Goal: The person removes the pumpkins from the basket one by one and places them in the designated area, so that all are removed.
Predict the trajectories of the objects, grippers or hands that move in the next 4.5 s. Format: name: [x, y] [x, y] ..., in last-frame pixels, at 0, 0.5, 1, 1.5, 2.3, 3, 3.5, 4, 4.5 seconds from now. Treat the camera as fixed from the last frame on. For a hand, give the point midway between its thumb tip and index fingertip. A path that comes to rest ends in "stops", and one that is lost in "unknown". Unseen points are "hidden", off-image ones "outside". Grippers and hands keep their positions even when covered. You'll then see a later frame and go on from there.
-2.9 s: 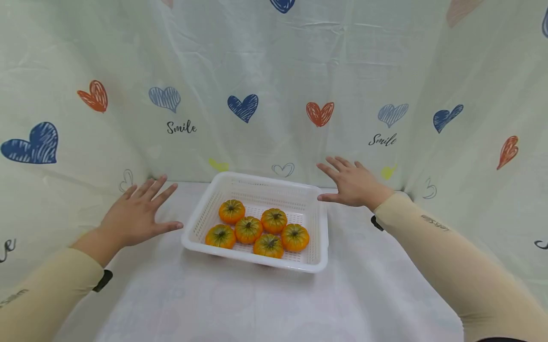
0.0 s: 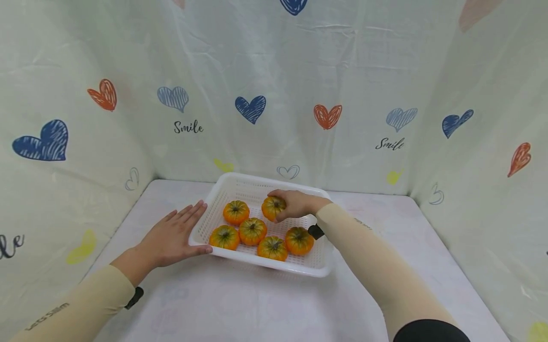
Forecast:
small orange pumpkin: [274, 208] [295, 180] [348, 175] [348, 205] [344, 207] stops
right hand: [267, 210] [290, 180] [345, 174] [344, 203] [343, 207] [345, 208] [361, 198] [333, 162] [271, 174]

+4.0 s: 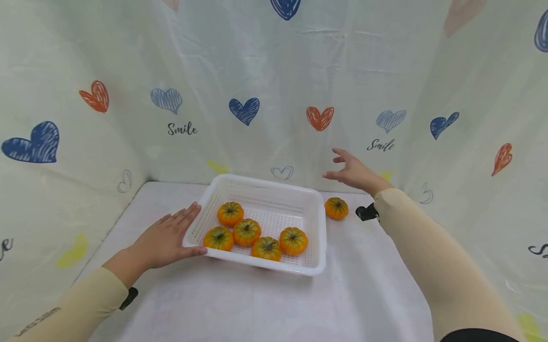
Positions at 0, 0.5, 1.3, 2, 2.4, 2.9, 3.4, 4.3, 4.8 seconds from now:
small orange pumpkin: [247, 232] [247, 232] [247, 232] [246, 232] [246, 232] [247, 232] [248, 230] [280, 187] [326, 175]
right hand: [326, 162] [265, 175] [245, 216] [241, 231] [241, 232] [241, 233] [242, 231] [275, 187] [323, 173]

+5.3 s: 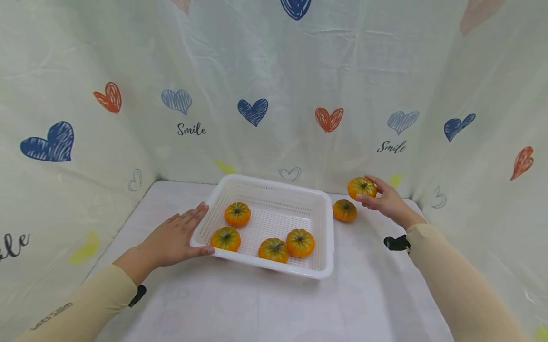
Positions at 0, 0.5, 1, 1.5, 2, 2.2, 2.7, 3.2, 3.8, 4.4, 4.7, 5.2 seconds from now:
small orange pumpkin: [362, 189] [369, 198] [374, 210] [369, 213] [366, 212] stops
right hand: [361, 186] [369, 197] [376, 210] [371, 213] [369, 212] [366, 212] [367, 212] [368, 212] [367, 212] [369, 214] [377, 205] [350, 167]

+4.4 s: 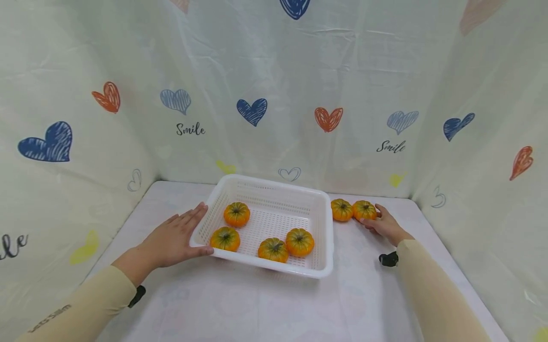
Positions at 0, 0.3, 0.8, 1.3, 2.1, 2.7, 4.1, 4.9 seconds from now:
small orange pumpkin: [236, 215] [236, 215] [236, 215] [236, 215] [236, 215] [236, 215] [238, 216] [262, 199]
right hand: [369, 214] [377, 205] [349, 167] [281, 173] [245, 199] [239, 209] [235, 216] [257, 199]

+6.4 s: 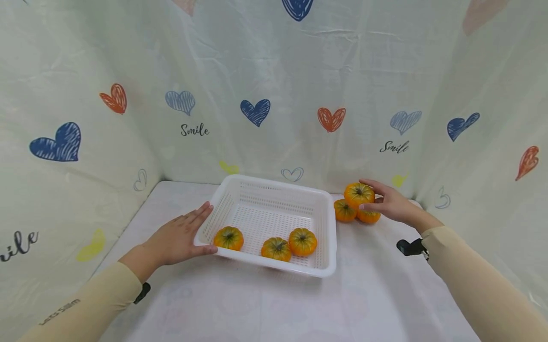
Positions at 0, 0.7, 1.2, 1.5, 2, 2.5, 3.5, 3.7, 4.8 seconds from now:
small orange pumpkin: [359, 196] [383, 200] [396, 204] [399, 211] [394, 216] stops
right hand: [359, 194] [384, 198] [397, 203] [401, 210] [398, 215] stops

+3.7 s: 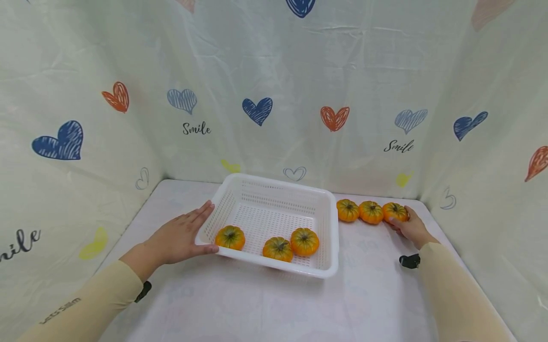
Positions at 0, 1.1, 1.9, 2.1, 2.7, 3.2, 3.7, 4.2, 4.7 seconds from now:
right hand: [400, 213] [402, 215] [405, 182] [383, 168] [287, 170] [255, 191] [238, 216] [233, 226] [230, 234]

